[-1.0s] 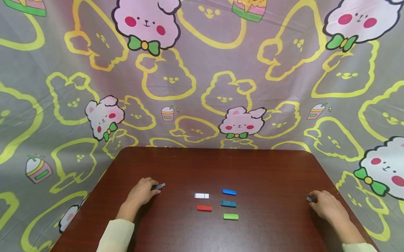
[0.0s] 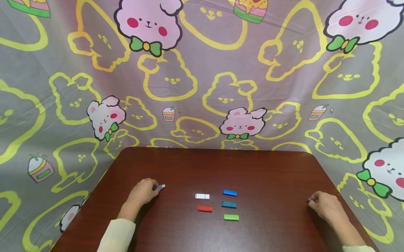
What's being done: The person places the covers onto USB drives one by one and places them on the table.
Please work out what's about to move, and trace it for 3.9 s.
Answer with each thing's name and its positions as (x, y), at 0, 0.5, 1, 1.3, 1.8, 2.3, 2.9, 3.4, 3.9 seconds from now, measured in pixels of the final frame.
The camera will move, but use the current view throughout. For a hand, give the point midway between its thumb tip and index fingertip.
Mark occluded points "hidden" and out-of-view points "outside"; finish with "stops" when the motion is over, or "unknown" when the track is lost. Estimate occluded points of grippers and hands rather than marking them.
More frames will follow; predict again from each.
gray USB drive: (160, 187) (166, 188) (173, 192) (175, 193) (177, 194) (179, 195) (185, 197) (189, 199) (193, 201)
gray USB cap: (309, 200) hidden hidden hidden hidden (302, 204) (287, 206) (281, 207) (273, 209)
left hand: (158, 190) (164, 191) (171, 195) (175, 195) (175, 196) (177, 198) (184, 200) (188, 201) (193, 204)
right hand: (313, 203) (308, 200) (305, 199) (302, 200) (302, 201) (299, 206) (284, 209) (280, 210) (272, 213)

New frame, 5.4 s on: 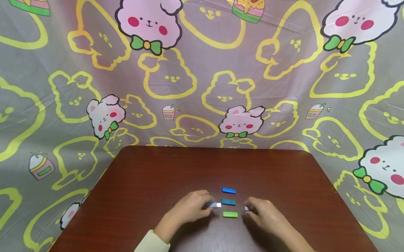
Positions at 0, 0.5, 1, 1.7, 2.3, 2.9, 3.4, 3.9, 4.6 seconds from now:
gray USB drive: (213, 205) (220, 206) (223, 206) (226, 207) (227, 208) (228, 208) (230, 207) (231, 209) (237, 206)
gray USB cap: (247, 208) (239, 207) (237, 208) (236, 207) (235, 208) (235, 208) (235, 207) (236, 210) (244, 207)
left hand: (212, 208) (219, 208) (222, 209) (226, 210) (226, 210) (227, 209) (229, 208) (228, 210) (230, 207)
right hand: (246, 211) (238, 211) (235, 211) (234, 211) (233, 212) (233, 211) (234, 210) (233, 212) (242, 209)

